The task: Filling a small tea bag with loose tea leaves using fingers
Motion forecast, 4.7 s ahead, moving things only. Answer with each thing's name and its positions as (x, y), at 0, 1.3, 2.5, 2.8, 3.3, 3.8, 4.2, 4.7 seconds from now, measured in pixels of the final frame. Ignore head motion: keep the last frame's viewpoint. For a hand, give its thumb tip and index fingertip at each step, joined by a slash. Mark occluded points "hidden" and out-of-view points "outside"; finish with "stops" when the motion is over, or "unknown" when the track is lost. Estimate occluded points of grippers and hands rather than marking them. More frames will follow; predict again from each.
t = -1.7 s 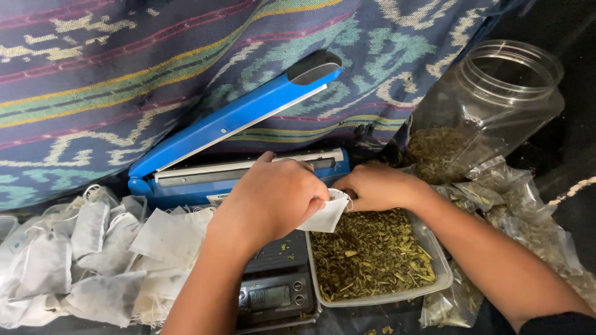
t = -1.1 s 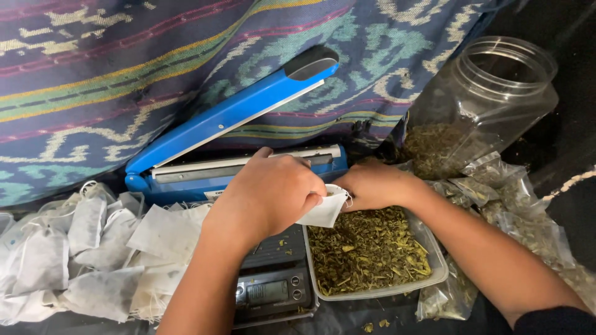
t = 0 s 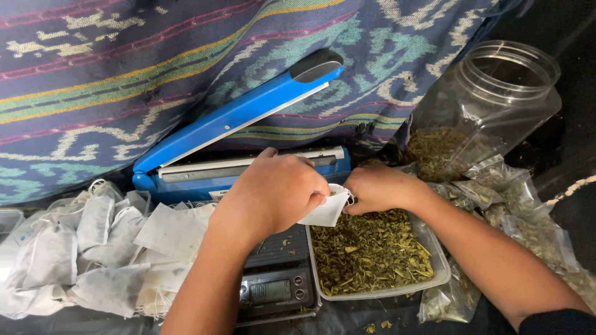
small white drawstring tea bag: (327, 207) (331, 206) (333, 202) (337, 195) (328, 214) (330, 214) (316, 203) (332, 216)
left hand: (318, 194)/(308, 208) (309, 189)/(297, 210) (318, 188)/(306, 209) (313, 182)/(300, 202) (320, 185)/(311, 204) (326, 186)/(314, 202) (314, 178)/(303, 194) (314, 193)/(298, 219)
right hand: (342, 210)/(361, 202) (352, 237)/(349, 234) (345, 187)/(337, 191) (347, 178)/(338, 178) (344, 211)/(350, 205) (346, 208)/(346, 212) (347, 199)/(339, 194) (346, 223)/(348, 210)

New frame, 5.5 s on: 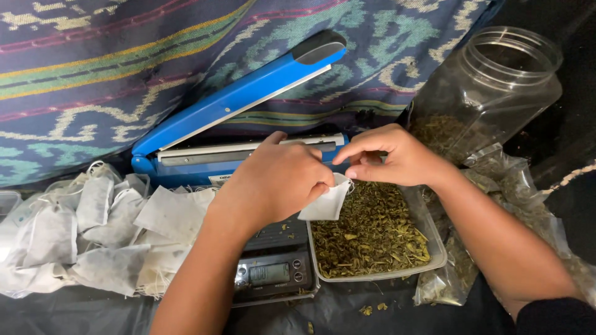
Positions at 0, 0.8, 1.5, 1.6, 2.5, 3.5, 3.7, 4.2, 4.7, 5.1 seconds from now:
small white drawstring tea bag: (328, 200) (325, 192) (326, 197) (325, 197) (330, 204) (335, 174) (339, 169) (337, 177) (338, 177) (351, 179)
left hand: (322, 183)/(313, 193) (317, 176)/(305, 189) (319, 175)/(310, 188) (320, 175)/(311, 187) (326, 180)/(317, 182) (347, 179)/(345, 139) (338, 172)/(320, 171) (344, 159)/(318, 171) (335, 161)/(324, 168) (341, 168)/(341, 160)
right hand: (347, 170)/(333, 159) (345, 199)/(352, 197) (342, 192)/(323, 168) (339, 202)/(318, 178) (339, 198)/(342, 201) (351, 177)/(348, 170) (356, 168)/(343, 159) (357, 191)/(351, 189) (350, 176)/(362, 183) (358, 178)/(339, 172)

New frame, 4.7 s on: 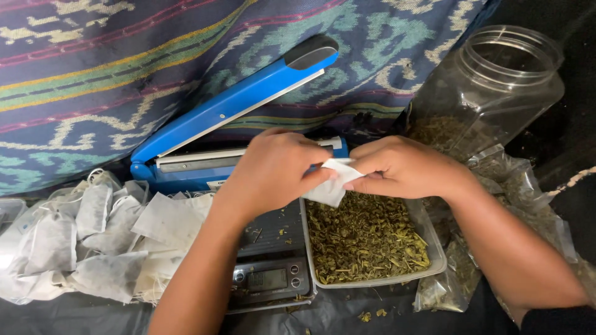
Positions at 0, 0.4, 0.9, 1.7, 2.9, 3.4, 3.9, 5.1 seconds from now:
small white drawstring tea bag: (332, 183) (345, 186) (304, 177) (309, 200) (325, 200) (315, 197) (309, 195) (317, 194)
left hand: (330, 167)/(319, 174) (335, 175)/(334, 166) (293, 155)/(293, 171) (304, 178)/(295, 196) (323, 182)/(307, 195) (314, 173)/(307, 188) (306, 172)/(299, 188) (321, 174)/(310, 183)
right hand: (345, 182)/(357, 189) (352, 184)/(333, 179) (345, 190)/(335, 182) (341, 217)/(332, 214) (339, 164)/(334, 159) (344, 166)/(335, 161) (359, 217)/(349, 208) (336, 190)/(320, 171)

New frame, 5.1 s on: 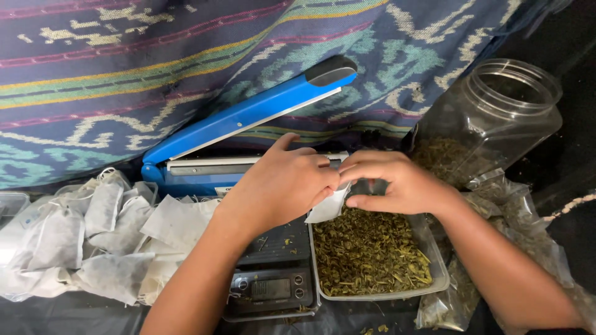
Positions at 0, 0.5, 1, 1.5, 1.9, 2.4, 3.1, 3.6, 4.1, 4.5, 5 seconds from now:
small white drawstring tea bag: (329, 205) (335, 207) (328, 209) (320, 200) (318, 190) (321, 199) (330, 209) (329, 206) (332, 195) (331, 200) (320, 215)
left hand: (333, 186)/(322, 193) (330, 200)/(325, 202) (324, 189)/(311, 201) (319, 182)/(304, 193) (314, 182)/(302, 189) (316, 182)/(309, 195) (327, 197)/(320, 206) (324, 192)/(319, 203) (322, 188)/(316, 202) (324, 186)/(315, 198) (324, 191)/(315, 204)
right hand: (348, 202)/(333, 183) (343, 202)/(340, 199) (344, 204)/(336, 199) (355, 178)/(345, 176) (368, 217)/(350, 199) (364, 218)/(358, 217) (349, 195)/(339, 176) (357, 187)/(346, 174) (355, 187)/(344, 174) (349, 202)/(337, 182) (339, 211)/(341, 209)

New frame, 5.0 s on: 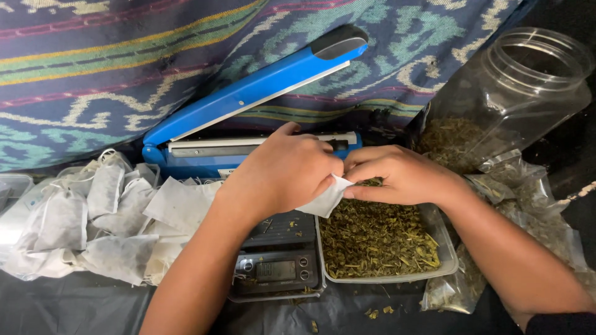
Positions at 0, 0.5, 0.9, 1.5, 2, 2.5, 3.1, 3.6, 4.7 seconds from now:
left hand: (331, 173)/(322, 187) (319, 165)/(307, 191) (326, 191)/(313, 210) (324, 192)/(313, 200) (330, 192)/(317, 197) (322, 187)/(308, 199) (318, 184)/(304, 198) (319, 185)/(305, 197) (325, 189)/(312, 198)
right hand: (346, 193)/(349, 192) (360, 178)/(354, 172) (347, 203)/(346, 197) (351, 206)/(353, 197) (351, 174)/(343, 148) (352, 207)/(350, 195) (350, 242)/(340, 217) (351, 190)/(346, 178) (351, 179)/(344, 177)

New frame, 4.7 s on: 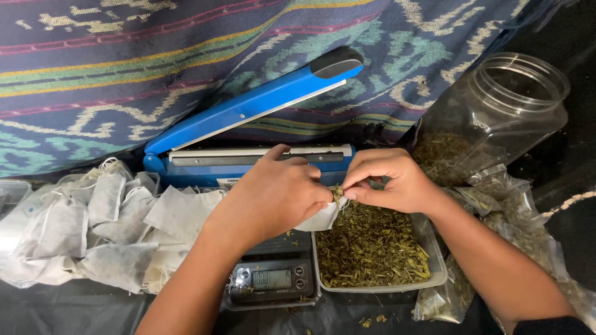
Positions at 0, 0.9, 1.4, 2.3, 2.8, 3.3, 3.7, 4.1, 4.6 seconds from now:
left hand: (321, 199)/(308, 207) (321, 198)/(316, 199) (316, 196)/(315, 198) (318, 196)/(317, 198) (318, 200)/(315, 200) (317, 202)/(313, 204) (306, 198)/(303, 201) (321, 209)/(319, 208) (314, 206)/(307, 212)
right hand: (345, 190)/(338, 187) (340, 200)/(337, 188) (344, 186)/(338, 182) (343, 190)/(336, 189) (335, 217)/(326, 205) (335, 229)/(329, 210) (339, 202)/(325, 182) (340, 196)/(335, 201) (350, 197)/(349, 206)

